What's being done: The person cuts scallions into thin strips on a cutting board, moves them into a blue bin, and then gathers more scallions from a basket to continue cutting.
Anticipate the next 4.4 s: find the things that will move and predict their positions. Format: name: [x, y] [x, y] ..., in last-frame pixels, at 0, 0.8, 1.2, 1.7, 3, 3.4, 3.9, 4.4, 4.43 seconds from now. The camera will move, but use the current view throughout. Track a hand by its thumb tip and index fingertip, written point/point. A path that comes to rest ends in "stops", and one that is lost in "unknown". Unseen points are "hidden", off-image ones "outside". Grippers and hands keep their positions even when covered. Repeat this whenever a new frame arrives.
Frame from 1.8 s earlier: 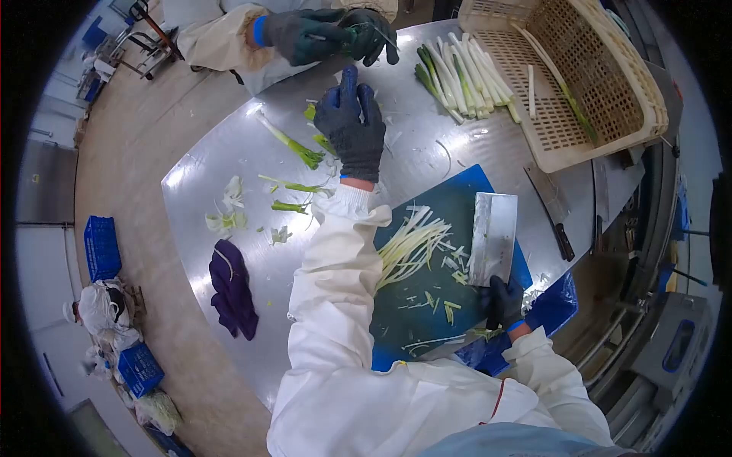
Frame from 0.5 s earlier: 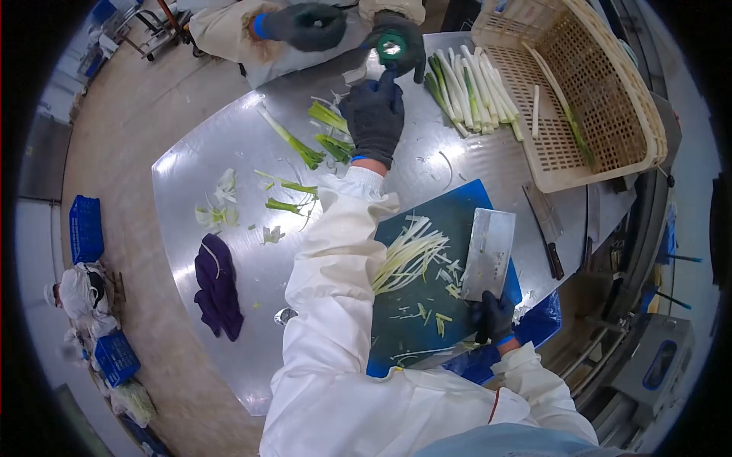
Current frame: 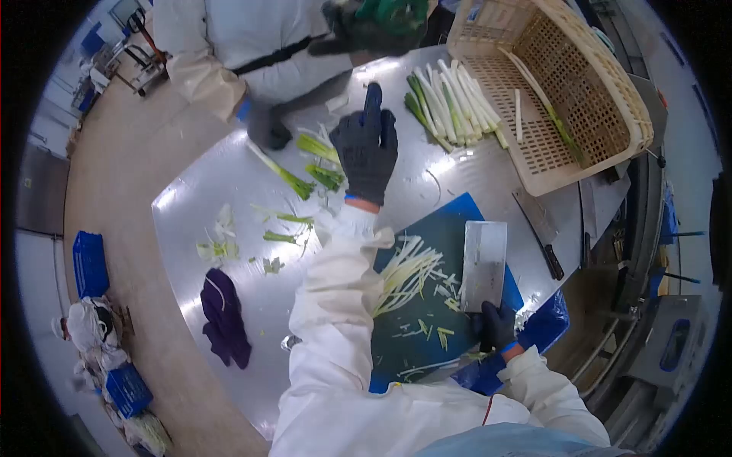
wide steel cleaver: [484, 275] [483, 279] [480, 274] [484, 289] [458, 334] [431, 309] [499, 323] [445, 333] [442, 330]
bunch of pale green-white scallion strips: [406, 275] [406, 275] [406, 275] [423, 299] [426, 322] [428, 315] [426, 312] [432, 314] [432, 313]
left hand: [387, 117]/[376, 87] [305, 170]/[219, 80] [448, 232]/[439, 225] [421, 330]/[423, 306] [423, 348]/[416, 327] [422, 346]/[418, 331] [407, 318]/[410, 307] [413, 346]/[409, 332] [413, 346]/[410, 333]
right hand: [486, 304]/[483, 300] [487, 307]/[484, 310] [481, 306]/[480, 306] [487, 312]/[484, 309] [472, 367]/[478, 362] [447, 345]/[452, 335] [495, 358]/[494, 354] [457, 368]/[462, 364] [455, 366]/[459, 361]

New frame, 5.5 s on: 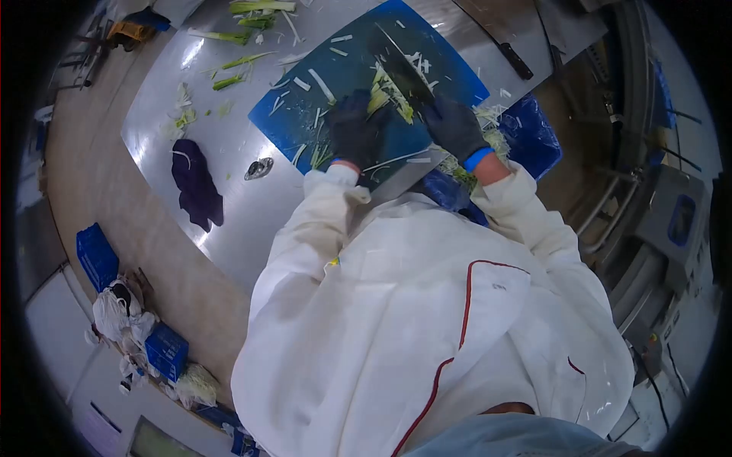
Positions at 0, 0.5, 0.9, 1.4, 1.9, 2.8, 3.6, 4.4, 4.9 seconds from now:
wide steel cleaver: [406, 75] [381, 109] [382, 84] [359, 97] [431, 27] [520, 111] [416, 65] [405, 57] [405, 56]
bunch of pale green-white scallion strips: [393, 94] [397, 87] [404, 82] [399, 84] [398, 81] [472, 131] hidden hidden hidden
small shiny metal ring cutter: [258, 169] [258, 169] [258, 169] [258, 169] [258, 169] [258, 169] [261, 167] [259, 69] [263, 39]
left hand: [379, 111]/[367, 97] [368, 125]/[359, 112] [330, 118]/[323, 109] [355, 134]/[350, 128] [392, 110]/[354, 78] [521, 149]/[508, 107] [262, 164]/[245, 154] [266, 76]/[260, 62] [238, 63]/[238, 61]
right hand: [423, 107]/[432, 111] [412, 146]/[416, 146] [405, 120]/[415, 118] [382, 130]/[391, 128] [461, 49]/[458, 39] [557, 132]/[553, 123] [433, 91]/[433, 91] [415, 81]/[415, 82] [415, 80]/[413, 82]

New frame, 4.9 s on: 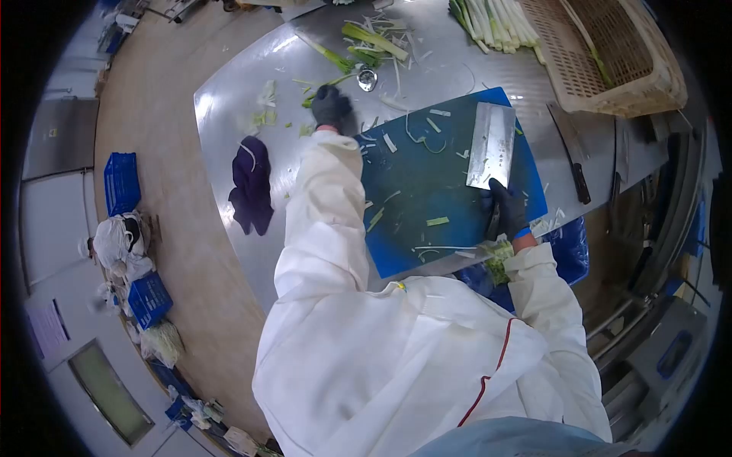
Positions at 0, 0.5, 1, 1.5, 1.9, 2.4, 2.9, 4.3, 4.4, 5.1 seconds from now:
wide steel cleaver: [491, 154] [491, 156] [492, 157] [501, 166] [508, 189] stops
bunch of white scallion strips: hidden hidden [359, 143] [429, 168] [451, 192] stops
small bunch of green scallion pieces: [311, 99] [289, 122] [289, 122] [289, 122] [289, 122] [289, 122] [289, 122] [318, 103] [371, 119] [438, 212]
left hand: [336, 90]/[335, 88] [352, 131]/[341, 119] [349, 145]/[343, 132] [416, 174]/[412, 150] [473, 199]/[472, 179] [402, 108]/[407, 95] [426, 109]/[417, 105] [323, 112]/[318, 106] [374, 129]/[369, 116] [395, 92]/[386, 90]
right hand: [492, 181]/[489, 181] [491, 181]/[489, 180] [491, 183]/[487, 183] [501, 192]/[499, 196] [509, 215]/[509, 216] stops

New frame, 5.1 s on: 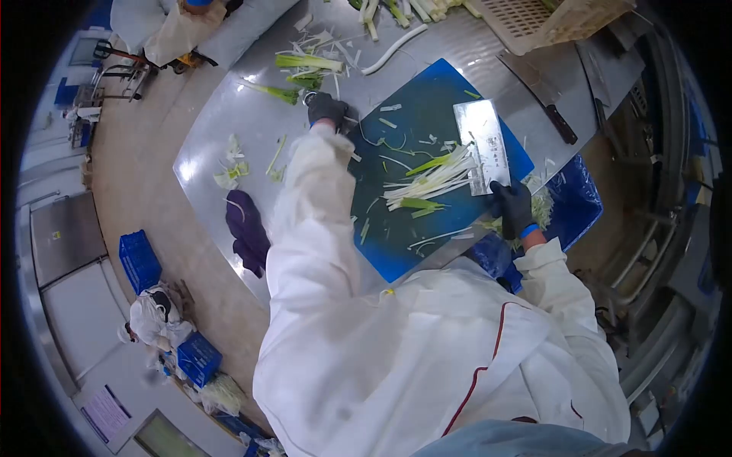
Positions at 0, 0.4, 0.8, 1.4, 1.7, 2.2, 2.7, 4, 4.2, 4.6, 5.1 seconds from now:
wide steel cleaver: [485, 155] [484, 156] [484, 156] [484, 155] [485, 155] [485, 156] [527, 134] [589, 248] [604, 255] [547, 193] [482, 147]
bunch of white scallion strips: [432, 183] [432, 183] [432, 183] [432, 183] [432, 183] [432, 183] [435, 185] [424, 171] [424, 171] [424, 171] [430, 173]
bunch of white scallion strips: hidden hidden hidden hidden hidden hidden hidden [502, 220] [502, 220] [434, 173] [464, 179]
left hand: [343, 104]/[335, 105] [333, 143]/[325, 135] [319, 106]/[315, 110] [316, 136]/[303, 137] [281, 150]/[276, 152] [408, 153]/[398, 144] [456, 206]/[447, 171] [551, 214]/[559, 197] [544, 243]/[556, 223] [392, 136]/[378, 126] [440, 188]/[424, 160]
right hand: [492, 184]/[494, 179] [493, 184]/[494, 180] [492, 183]/[493, 181] [493, 184]/[495, 180] [493, 184]/[494, 181] [494, 182]/[496, 178] [532, 171]/[538, 167] [576, 274]/[576, 272] [583, 279]/[582, 275] [541, 236]/[545, 224] [491, 192]/[496, 186]

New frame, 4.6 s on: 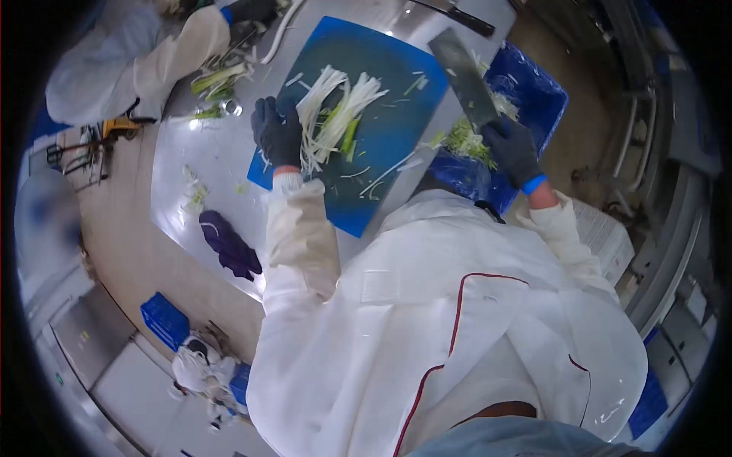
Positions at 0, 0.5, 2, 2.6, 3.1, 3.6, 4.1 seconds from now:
wide steel cleaver: [468, 85] [384, 72] [395, 81] stops
bunch of white scallion strips: [342, 119] [349, 118] [329, 113] [317, 115] stops
bunch of white scallion strips: [313, 110] [347, 101] hidden hidden hidden hidden hidden
left hand: [293, 102]/[280, 100] [362, 127]/[335, 109] [352, 128]/[325, 113] [342, 134]/[313, 119] stops
right hand: [484, 130]/[486, 118] [411, 109]/[416, 102] [485, 110]/[503, 110] [491, 138]/[499, 130] [460, 153]/[458, 149] [470, 111]/[487, 102] [472, 134]/[471, 131]

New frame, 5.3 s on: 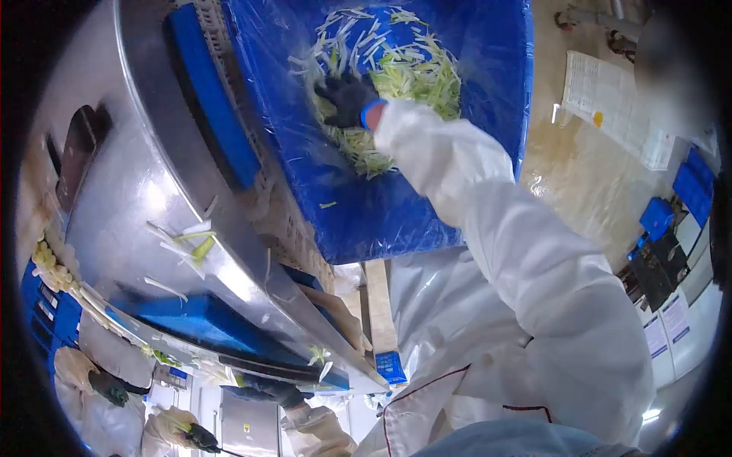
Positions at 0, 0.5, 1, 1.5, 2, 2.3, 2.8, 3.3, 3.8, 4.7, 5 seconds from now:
heap of shredded scallions: [387, 96] [374, 103] [383, 106] [377, 96] [378, 95] [379, 96] [376, 96] [393, 80] [400, 90] [387, 102] [392, 92]
right hand: [331, 115]/[321, 84] [395, 79]/[418, 56] [373, 195]/[363, 172] [361, 104]/[355, 84] [415, 130]/[404, 120] [400, 126]/[389, 110] [359, 68]/[352, 46] [328, 107]/[317, 99] [390, 142]/[375, 126] [417, 70]/[405, 50] [431, 114]/[429, 105]

